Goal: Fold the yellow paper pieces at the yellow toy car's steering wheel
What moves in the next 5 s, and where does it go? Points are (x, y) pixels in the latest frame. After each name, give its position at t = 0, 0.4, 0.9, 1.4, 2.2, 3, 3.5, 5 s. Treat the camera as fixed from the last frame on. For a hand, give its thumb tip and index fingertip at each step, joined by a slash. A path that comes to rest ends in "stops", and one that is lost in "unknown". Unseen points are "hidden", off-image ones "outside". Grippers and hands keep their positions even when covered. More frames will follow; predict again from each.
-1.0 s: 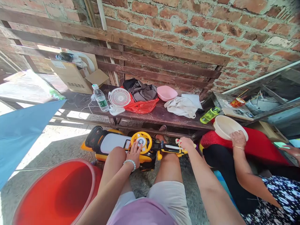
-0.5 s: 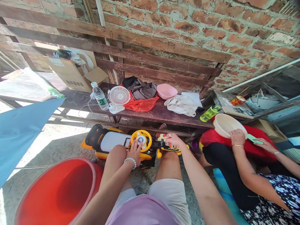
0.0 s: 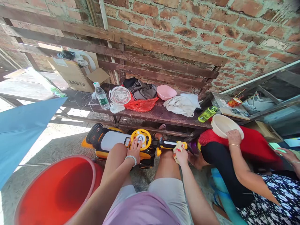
yellow cloth with red pattern: (168, 148) (171, 156) (167, 148) (188, 153) (179, 148) (171, 154) (165, 142) (177, 141)

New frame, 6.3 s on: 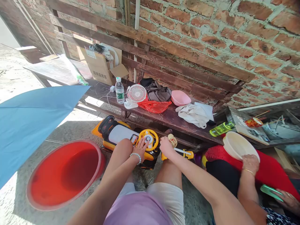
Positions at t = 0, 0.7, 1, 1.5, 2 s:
yellow cloth with red pattern: (172, 140) (174, 135) (171, 142) (165, 155) (166, 164)
right hand: (160, 147)/(158, 148) (177, 141)/(173, 137) unknown

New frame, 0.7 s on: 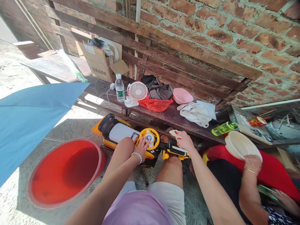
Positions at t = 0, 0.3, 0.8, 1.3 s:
yellow cloth with red pattern: (175, 134) (172, 141) (166, 155) (167, 164)

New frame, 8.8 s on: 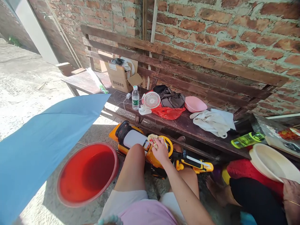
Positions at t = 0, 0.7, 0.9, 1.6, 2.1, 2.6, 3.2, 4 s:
yellow cloth with red pattern: (153, 140) (162, 152) (171, 144) (169, 145) (164, 149) (156, 140) (162, 153) (159, 143)
left hand: (115, 213)/(138, 180) (114, 211)/(144, 178) (133, 180)/(149, 163) (153, 163)/(157, 152) (152, 163)/(157, 152) (152, 164)/(157, 152) (152, 164)/(157, 154) (150, 161)/(152, 143)
right hand: (154, 148)/(153, 141) (167, 161)/(164, 156) (171, 149)/(169, 144) (168, 154)/(169, 148) (168, 157)/(166, 151) (160, 145)/(155, 143) (161, 167)/(160, 158) (157, 151)/(154, 147)

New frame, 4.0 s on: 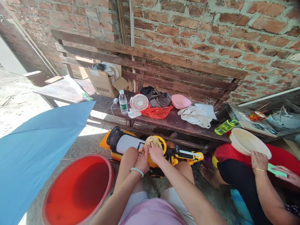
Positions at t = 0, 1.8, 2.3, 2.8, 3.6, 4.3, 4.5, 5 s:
yellow cloth with red pattern: (152, 143) (166, 149) (164, 154) (162, 160) (154, 136) (155, 136) (161, 138) (163, 153)
left hand: (146, 163)/(145, 145) (149, 163)/(151, 150) (147, 166)/(152, 153) (148, 172)/(156, 157) (152, 172)/(156, 156) (151, 168)/(153, 155) (151, 167)/(152, 154) (149, 167)/(152, 150)
right hand: (152, 152)/(148, 148) (163, 147)/(166, 146) unknown

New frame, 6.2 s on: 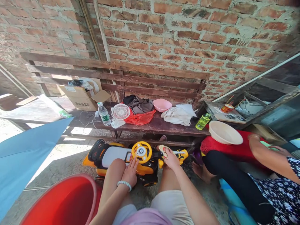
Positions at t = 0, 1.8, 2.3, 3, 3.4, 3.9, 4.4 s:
yellow cloth with red pattern: (163, 151) (181, 147) (170, 156) (162, 147) (160, 150) (169, 158) (166, 153)
right hand: (167, 158)/(165, 149) (179, 151)/(178, 147) (167, 156)/(166, 154) (161, 154)/(160, 146) (160, 155)/(158, 151) (167, 157)/(167, 153) (164, 159)/(164, 151)

